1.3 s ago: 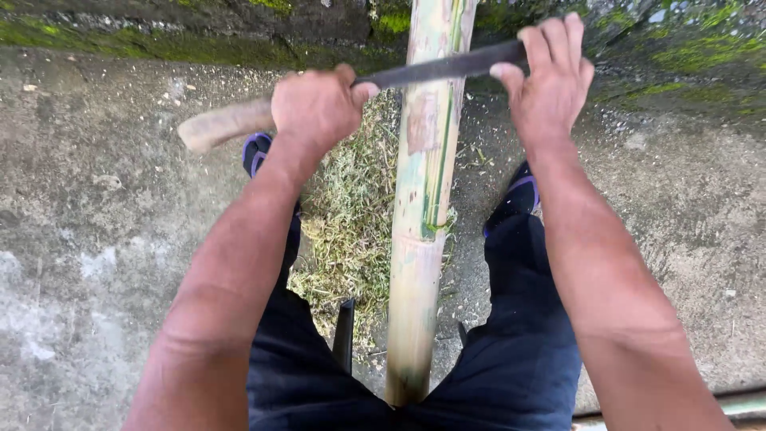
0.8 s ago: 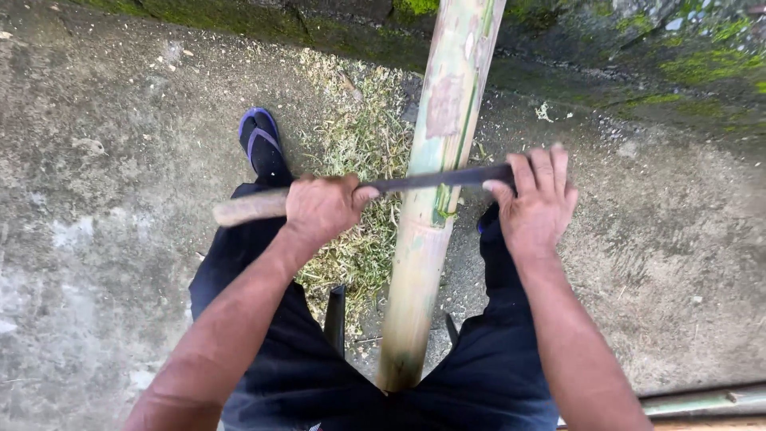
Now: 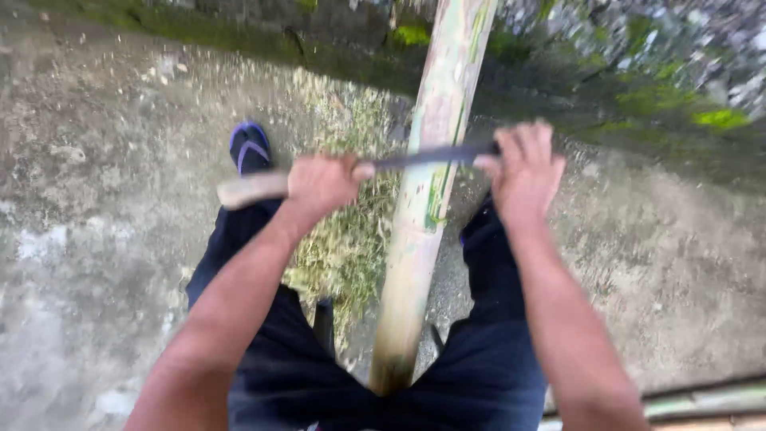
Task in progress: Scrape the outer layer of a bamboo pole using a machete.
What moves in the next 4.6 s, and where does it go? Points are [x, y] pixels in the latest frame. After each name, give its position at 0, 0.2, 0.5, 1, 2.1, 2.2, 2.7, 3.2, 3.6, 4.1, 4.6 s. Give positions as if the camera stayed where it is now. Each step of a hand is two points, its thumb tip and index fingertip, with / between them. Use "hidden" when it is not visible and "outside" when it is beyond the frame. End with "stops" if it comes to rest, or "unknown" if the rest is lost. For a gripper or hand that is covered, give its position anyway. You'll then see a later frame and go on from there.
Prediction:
machete with wooden handle: [383, 163] [386, 168] [387, 152] [382, 220] [386, 194] [380, 217] [384, 182] [384, 209] [379, 181] [379, 215] [379, 162]
left hand: [376, 164]/[348, 169] [375, 172]/[353, 172] [376, 157]/[350, 164] [373, 215]/[345, 221] [381, 198]/[350, 206] [377, 224]/[348, 228] [384, 192]/[353, 195] [378, 212]/[349, 211] [372, 206]/[350, 203] [372, 220]/[350, 215] [365, 169]/[345, 171]
right hand: [483, 149]/[504, 120] [482, 168]/[504, 143] [482, 144]/[505, 111] [468, 211]/[496, 192] [478, 195]/[500, 176] [477, 219]/[498, 200] [482, 193]/[502, 177] [484, 215]/[505, 191] [492, 190]/[505, 172] [484, 225]/[501, 204] [499, 161]/[508, 143]

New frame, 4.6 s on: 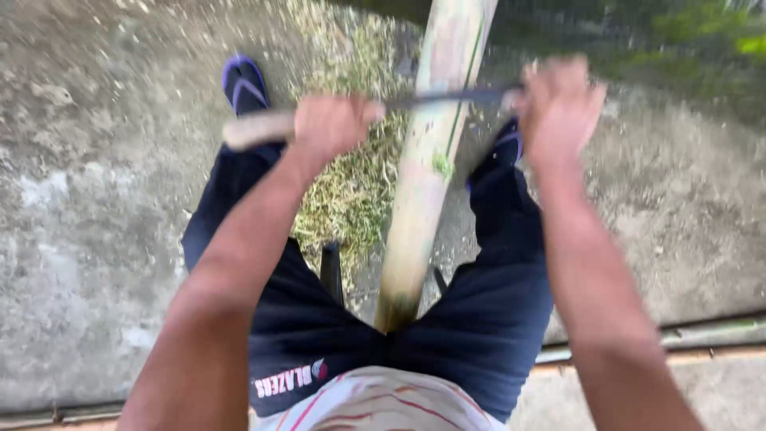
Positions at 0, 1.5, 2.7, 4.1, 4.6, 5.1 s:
machete with wooden handle: [390, 105] [397, 175] [394, 197] [405, 188] [414, 190] [412, 209]
left hand: [375, 113]/[354, 117] [393, 174]/[366, 170] [383, 189]/[367, 181] [395, 190]/[378, 185] [402, 188]/[381, 189] [406, 200]/[381, 203]
right hand: [518, 102]/[530, 81] [550, 262]/[605, 243] [552, 268]/[602, 247] [554, 264]/[605, 244] [560, 267]/[610, 246] [563, 274]/[612, 254]

